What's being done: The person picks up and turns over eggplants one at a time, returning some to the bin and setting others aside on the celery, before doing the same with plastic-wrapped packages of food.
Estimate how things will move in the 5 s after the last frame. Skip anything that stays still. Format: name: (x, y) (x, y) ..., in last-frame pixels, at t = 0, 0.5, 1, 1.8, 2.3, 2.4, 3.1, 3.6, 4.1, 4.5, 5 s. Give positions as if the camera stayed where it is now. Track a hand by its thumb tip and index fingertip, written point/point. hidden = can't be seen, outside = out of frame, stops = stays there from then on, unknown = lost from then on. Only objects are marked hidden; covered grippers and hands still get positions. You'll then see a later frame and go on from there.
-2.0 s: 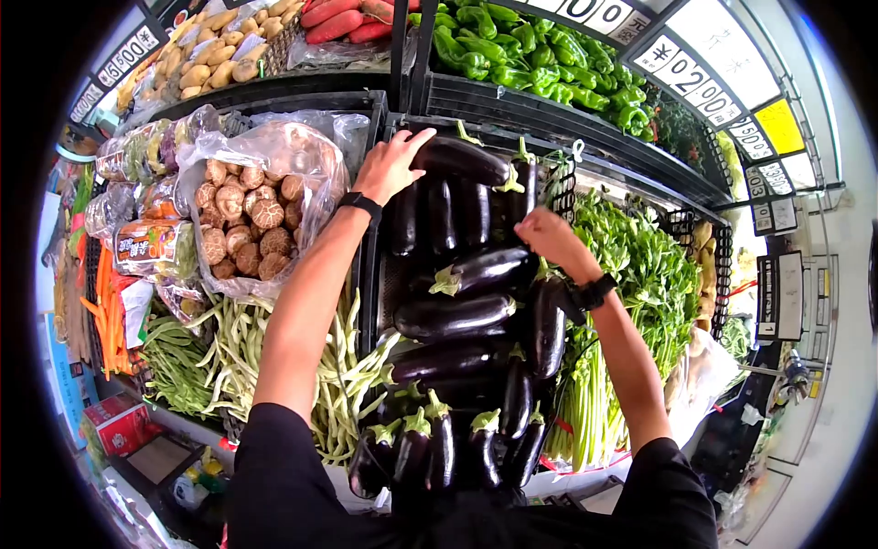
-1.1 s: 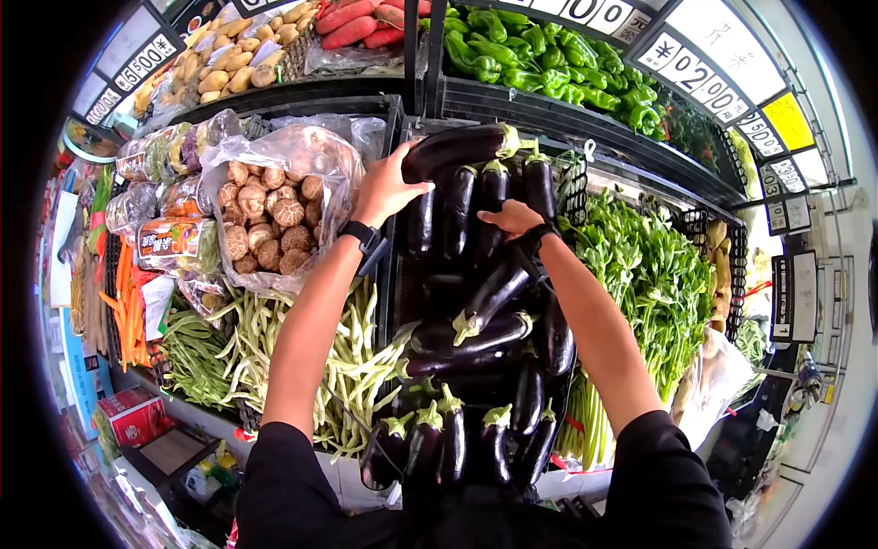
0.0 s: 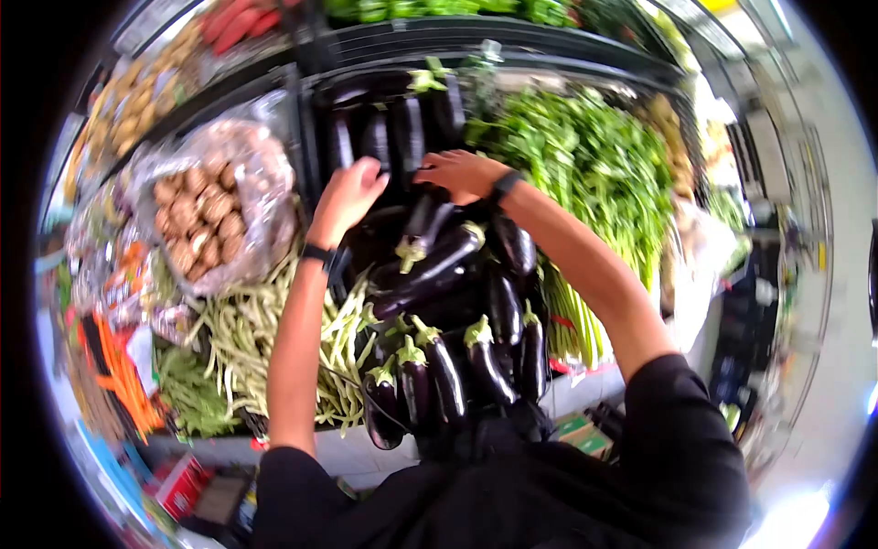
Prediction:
dark purple eggplant: (428, 222) (538, 411) (644, 534) (500, 384) (369, 129) (366, 117) (381, 131) stops
dark purple eggplant: (434, 264) (434, 264) (434, 264) (434, 264) (434, 264) (434, 264) (458, 338) (541, 420) (561, 403) (534, 380) (387, 171)
left hand: (387, 179)/(376, 169) (446, 325)/(412, 290) (547, 485)/(553, 452) (435, 365)/(408, 317) (353, 171)/(343, 156) (365, 185)/(357, 174) (442, 388)/(427, 340) (530, 478)/(529, 439) (552, 452)/(531, 420) (523, 427)/(503, 394) (362, 195)/(372, 205)
right hand: (452, 195)/(416, 178) (496, 267)/(478, 249) (647, 466)/(720, 425) (532, 276)/(505, 272) (406, 109)/(402, 103) (416, 115)/(407, 109) (514, 329)/(508, 293) (591, 416)/(570, 366) (590, 420)/(573, 387) (566, 371)/(550, 351) (407, 154)/(409, 158)

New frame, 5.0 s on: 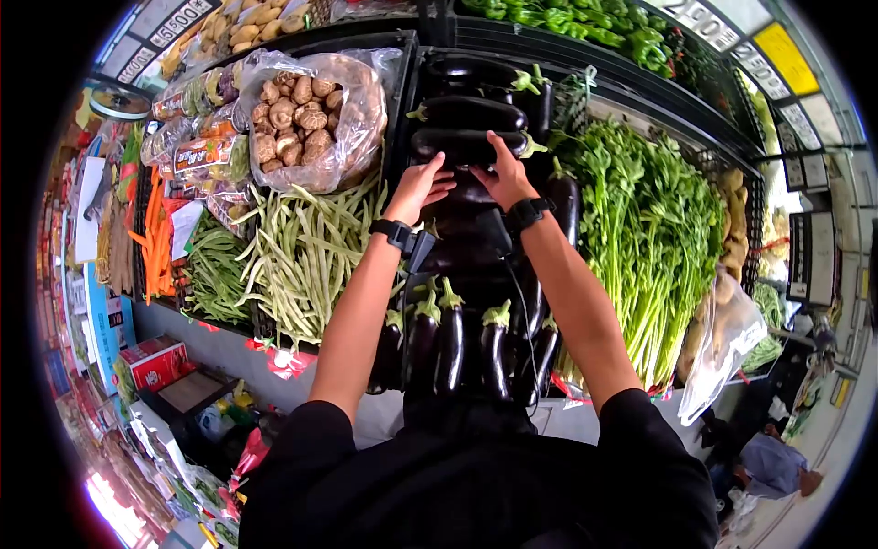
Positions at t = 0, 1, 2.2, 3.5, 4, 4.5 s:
left hand: (441, 152)/(446, 167) (455, 195)/(447, 192) (457, 425)/(450, 414) (335, 494)/(328, 489) (300, 501)/(296, 497) (251, 478)/(249, 474)
right hand: (490, 133)/(491, 141) (501, 208)/(502, 194) (570, 448)/(567, 436) (386, 510)/(376, 504) (292, 491)/(295, 484) (212, 441)/(214, 433)

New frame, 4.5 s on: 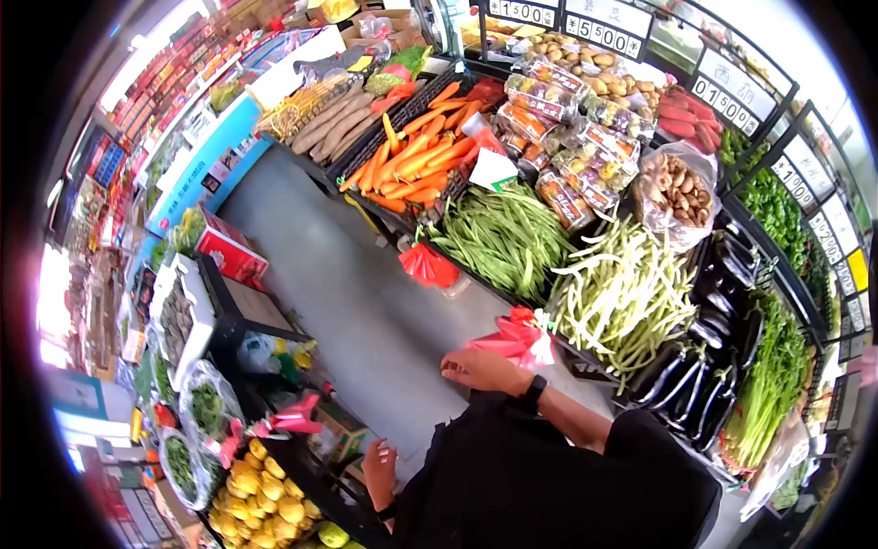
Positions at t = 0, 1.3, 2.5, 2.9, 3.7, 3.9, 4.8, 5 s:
wrapped noodle pack with orange label: (608, 143) (584, 136) (517, 212) (474, 220) (482, 170) (491, 163) (473, 159) (468, 161)
left hand: (392, 448)/(386, 442) (504, 154)/(504, 156) (493, 246)/(503, 218) (445, 228)/(468, 242) (466, 183)/(473, 188) (472, 178)/(474, 183) (456, 176)/(459, 180) (453, 176)/(455, 182)
right hand: (445, 374)/(444, 367) (592, 163)/(605, 132) (520, 223)/(535, 210) (509, 239)/(500, 234) (574, 209)/(569, 216) (582, 213)/(573, 217) (585, 195)/(602, 170) (586, 189)/(601, 163)

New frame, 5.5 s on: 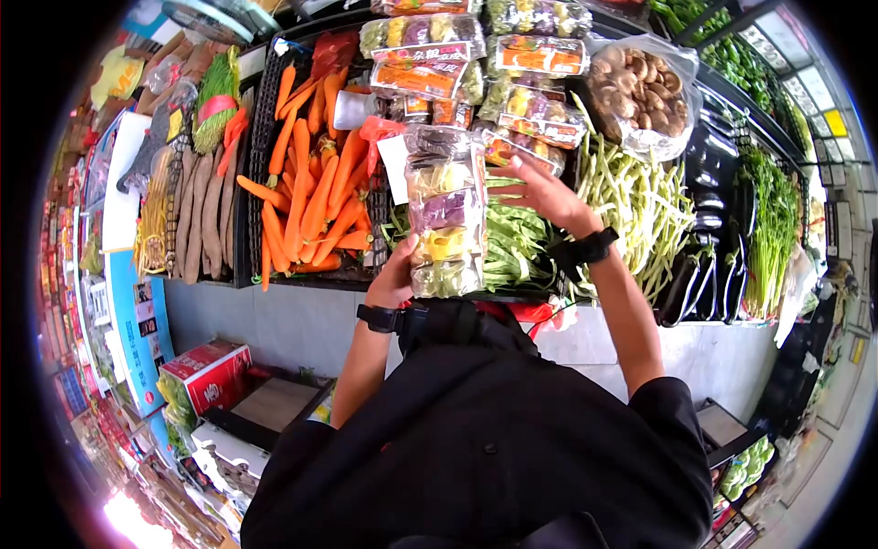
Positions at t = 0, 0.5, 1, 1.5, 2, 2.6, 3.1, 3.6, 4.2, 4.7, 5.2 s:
wrapped noodle pack with orange label: (444, 213) (524, 170) (541, 85) (542, 77) stops
wrapped noodle pack with pink label: (423, 37) (423, 37) (423, 37) (423, 37) (411, 38) (405, 22) (511, 37) (642, 164) (591, 171) (555, 236) (511, 305)
wrapped noodle pack with orange label: (424, 78) (424, 78) (424, 78) (424, 78) (422, 78) (416, 95) (424, 110) (439, 165) (439, 159) (428, 161) (428, 161)
left hand: (410, 235)/(443, 224) (482, 132)/(510, 166) (505, 99)/(487, 71) (415, 83)/(405, 71) (397, 80)/(387, 51) (391, 118)/(373, 81) (399, 136)/(400, 83) (411, 180)/(423, 143) (409, 170)/(415, 137) (495, 237)/(508, 217) (491, 321)/(481, 269)
right hand: (517, 160)/(501, 155) (596, 145)/(563, 132) (580, 94)/(572, 99) (510, 95)/(516, 89) (454, 56)/(439, 9) (438, 48)/(445, 0) (484, 99)/(551, 58) (595, 220)/(640, 186) (560, 224)/(601, 187) (584, 273)/(531, 256) (504, 372)/(530, 311)

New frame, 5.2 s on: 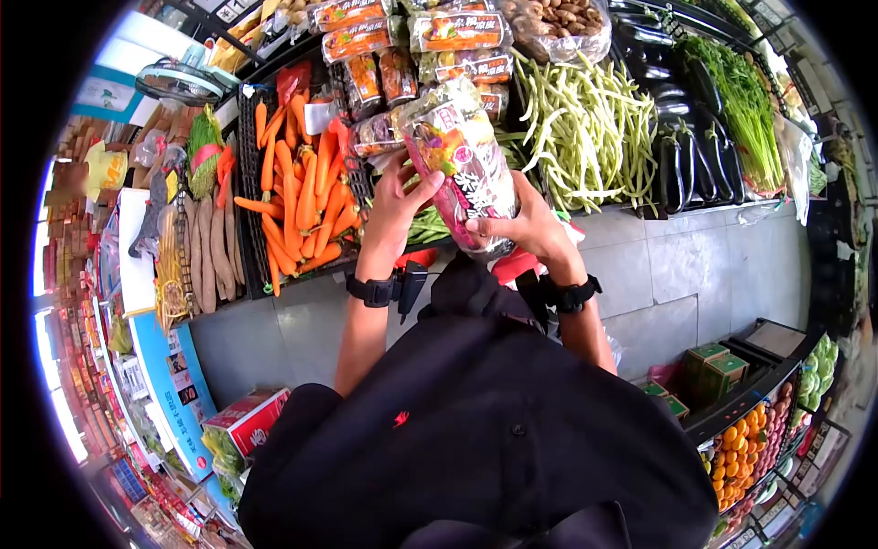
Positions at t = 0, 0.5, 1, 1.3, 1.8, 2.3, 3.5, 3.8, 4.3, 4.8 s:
wrapped noodle pack with pink label: (461, 167) (409, 163) (377, 123) (375, 108) (385, 120) (386, 147) (370, 93) stops
wrapped noodle pack with orange label: hidden hidden hidden hidden hidden hidden (353, 11) (346, 14) outside (486, 58)
left hand: (438, 174)/(426, 148) (370, 163)/(386, 162) (351, 129)/(366, 134) (333, 119)/(347, 128) (314, 130)/(321, 126) (357, 167)/(362, 172) (312, 27)/(300, 29) (316, 26)/(308, 28) outside (472, 69)/(466, 46)
right hand: (473, 227)/(489, 178) (491, 152)/(467, 154) (423, 123)/(430, 110) (444, 94)/(420, 109) (457, 99)/(438, 109) (393, 114)/(425, 108) (374, 12)/outside (373, 16)/outside (354, 17)/outside (516, 119)/(534, 71)

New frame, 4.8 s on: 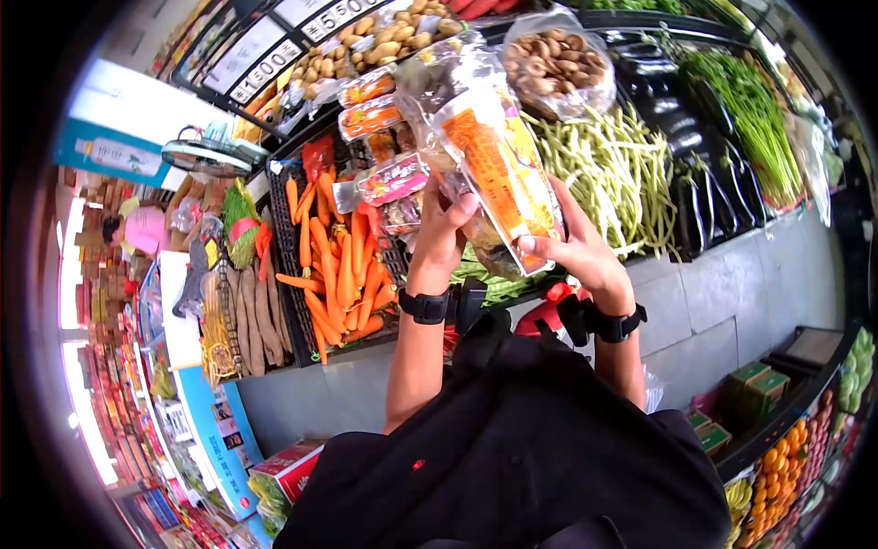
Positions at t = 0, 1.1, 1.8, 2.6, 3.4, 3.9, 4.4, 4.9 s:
wrapped noodle pack with orange label: (467, 103) (467, 103) (467, 103) (467, 103) (467, 103) (466, 105) (477, 89) (572, 188)
wrapped noodle pack with orange label: (487, 162) (545, 216) (402, 197) (384, 144) stops
left hand: (471, 197)/(467, 154) (540, 250)/(530, 212) (351, 208)/(339, 191) (357, 171)/(351, 165) (442, 230)/(430, 213) (438, 121)/(412, 108) (456, 113)/(430, 88) (577, 244)/(534, 153)
right hand: (517, 243)/(535, 171) (612, 297)/(575, 267) (422, 213)/(418, 158) (389, 136)/(384, 126) (528, 203)/(525, 181) (500, 122)/(485, 77) (505, 109)/(515, 63) (574, 251)/(564, 202)

